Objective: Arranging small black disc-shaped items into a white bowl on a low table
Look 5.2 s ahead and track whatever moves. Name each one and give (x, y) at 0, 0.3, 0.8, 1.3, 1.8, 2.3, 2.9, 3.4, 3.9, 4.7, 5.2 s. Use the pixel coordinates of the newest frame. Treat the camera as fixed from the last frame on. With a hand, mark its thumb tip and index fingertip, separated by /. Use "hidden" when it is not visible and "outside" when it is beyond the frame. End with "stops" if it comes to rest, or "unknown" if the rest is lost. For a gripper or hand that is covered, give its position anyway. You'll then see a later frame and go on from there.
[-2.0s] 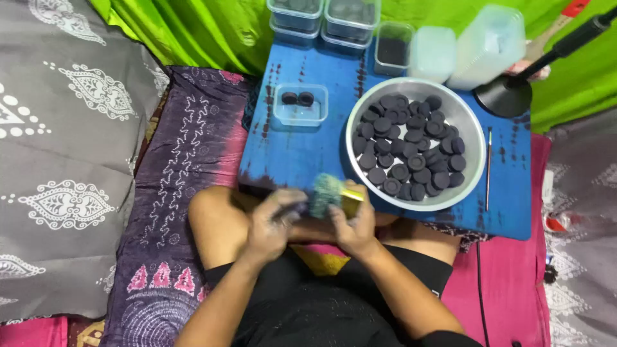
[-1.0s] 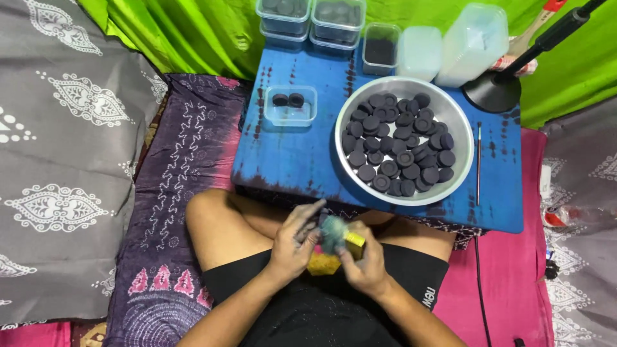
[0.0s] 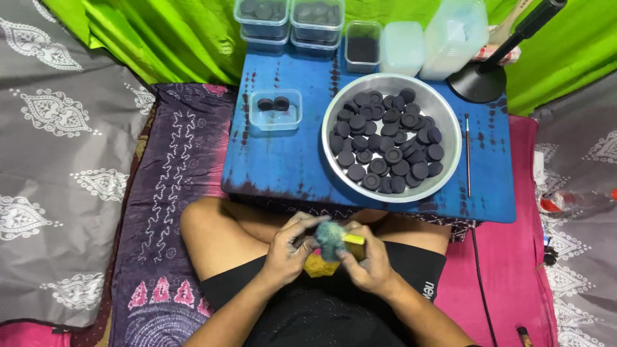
green-bristled brush with gold base: (339, 242) (337, 246) (344, 235) (334, 241) (325, 251) (352, 228) (337, 229) (331, 237) (317, 257) (336, 236) (363, 226)
small stack of black discs: (308, 239) (305, 234) (309, 237) (305, 227) (301, 227) (315, 238) (302, 229) (302, 222) (299, 220) (302, 224) (322, 242)
left hand: (314, 241)/(327, 217) (317, 240)/(321, 207) (322, 250)/(320, 230) (318, 234)/(314, 217) (307, 236)/(311, 217) (325, 250)/(321, 233) (312, 237)/(313, 220) (306, 226)/(307, 208) (304, 227)/(307, 210) (313, 231)/(316, 212) (335, 250)/(331, 232)
right hand: (340, 253)/(344, 239) (336, 256)/(343, 246) (344, 243)/(349, 231) (335, 254)/(338, 243) (326, 263)/(330, 249) (352, 237)/(359, 224) (339, 239)/(344, 223) (330, 245)/(335, 234) (318, 265)/(323, 254) (336, 246)/(341, 237) (362, 231)/(370, 224)

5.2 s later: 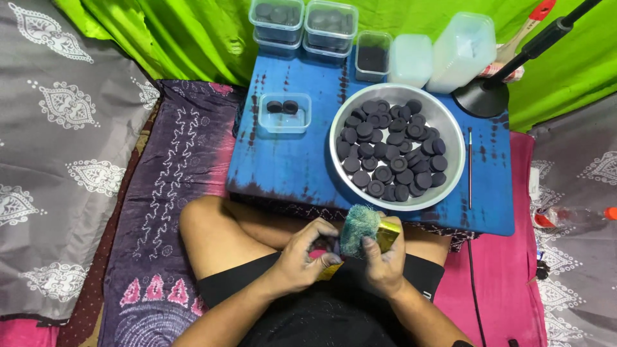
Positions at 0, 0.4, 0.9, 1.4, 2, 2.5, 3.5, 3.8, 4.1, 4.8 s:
green-bristled brush with gold base: (369, 232) (360, 233) (370, 240) (388, 223) (379, 225) (355, 236) (501, 186) stops
small stack of black discs: (328, 246) (322, 234) (336, 230) (349, 235) (343, 225) (327, 215) (298, 184) (320, 181) (320, 158) (282, 112)
left hand: (341, 255)/(336, 237) (324, 243)/(335, 224) (354, 238)/(356, 221) (364, 244)/(364, 222) (352, 230)/(358, 200) (340, 222)/(343, 199) (310, 192)/(302, 161) (315, 189)/(313, 167) (303, 175)/(299, 150) (274, 139)/(258, 101)
right hand: (368, 237)/(375, 230) (360, 244)/(366, 232) (372, 252)/(380, 241) (385, 227)/(395, 224) (377, 226)/(384, 220) (353, 239)/(363, 235) (459, 188)/(455, 177) (326, 184)/(324, 161) (305, 164)/(305, 150) (285, 116)/(283, 107)

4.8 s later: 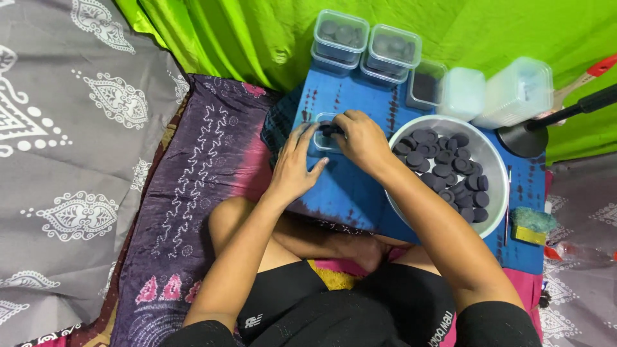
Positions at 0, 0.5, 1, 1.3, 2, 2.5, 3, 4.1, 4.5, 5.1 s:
left hand: (328, 160)/(320, 122) (326, 159)/(320, 122) (326, 159)/(319, 121) (313, 164)/(313, 116) (324, 177)/(333, 175) (375, 231)/(372, 235) (358, 222)/(361, 237) (354, 225)/(356, 233) (368, 224)/(370, 236) (369, 225)/(368, 227)
right hand: (337, 135)/(337, 127) (333, 134)/(329, 122) (334, 136)/(333, 121) (359, 138)/(360, 130) (505, 232)/(499, 231) (494, 250)/(490, 263) (537, 239)/(529, 253) (460, 255)/(463, 263) (454, 263)/(452, 267) (399, 287)/(382, 254)

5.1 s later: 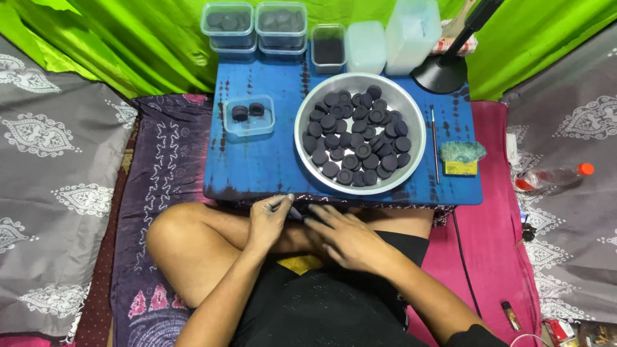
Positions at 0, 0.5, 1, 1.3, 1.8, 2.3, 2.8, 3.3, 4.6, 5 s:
round metal bowl of black discs: (360, 134) (360, 134) (360, 134) (361, 135) (343, 147) stops
left hand: (296, 198)/(299, 200) (293, 193)/(302, 191) (308, 173)/(309, 181) (335, 162)/(339, 156) (316, 158)/(316, 155) (336, 158)/(337, 145) (328, 165)/(335, 152) (295, 155)/(303, 135) (284, 166)/(283, 145) (284, 166)/(287, 148)
right hand: (328, 249)/(306, 221) (358, 218)/(348, 206) (397, 163)/(397, 162) (411, 146)/(412, 145) (403, 150)/(399, 147) (366, 151)/(363, 132) (346, 189)/(337, 150) (310, 144)/(301, 118) (315, 174)/(305, 149) (364, 134)/(366, 109)

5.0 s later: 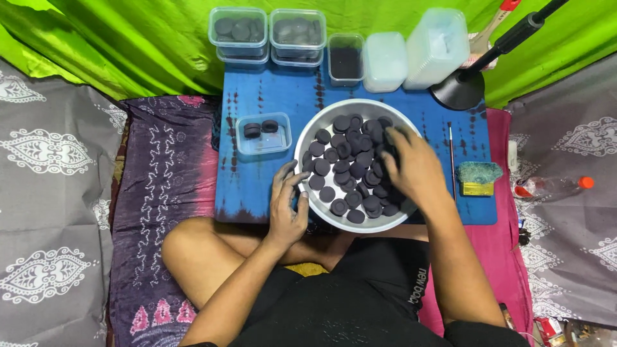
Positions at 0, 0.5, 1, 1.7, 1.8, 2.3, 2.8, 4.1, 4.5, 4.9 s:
left hand: (304, 192)/(308, 174) (303, 193)/(310, 179) (307, 194)/(315, 182) (376, 196)/(374, 160) (387, 210)/(389, 180) (341, 144)/(346, 125) (351, 155)/(354, 133) (327, 179)/(328, 160) stops
right hand: (384, 155)/(387, 130) (354, 153)/(355, 127) (381, 190)/(383, 185) (403, 189)/(393, 188) (403, 191)/(393, 189) (403, 190)/(393, 189) (404, 190)/(393, 190) (361, 147)/(366, 135) (354, 146)/(353, 144) (374, 141)/(370, 132)

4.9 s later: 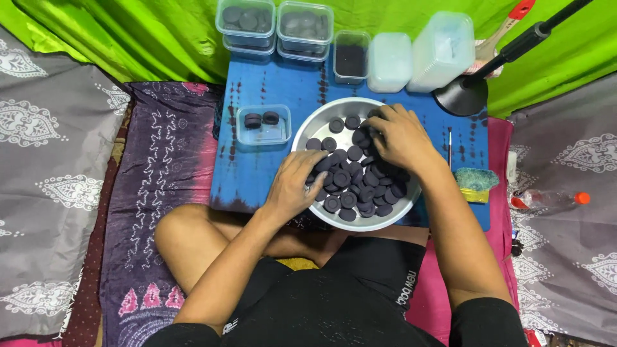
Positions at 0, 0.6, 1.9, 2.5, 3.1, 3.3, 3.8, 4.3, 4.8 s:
handful of black discs: (323, 165) (315, 166) (302, 170) (303, 170) (303, 171) (307, 175) hidden hidden hidden
left hand: (327, 172)/(329, 154) (317, 173)/(316, 156) (299, 177)/(298, 161) (299, 177)/(298, 160) (300, 178)/(296, 160) (318, 189)/(304, 167) (313, 160)/(309, 160) (310, 160)/(312, 147) (313, 152)/(316, 157)
right hand: (375, 138)/(372, 129) (359, 148)/(360, 133) (323, 145)/(322, 135) (318, 155)/(320, 136) (315, 148)/(314, 145) (316, 200)/(305, 167) (396, 181)/(396, 163) (393, 180)/(390, 164) (396, 179)/(390, 168)

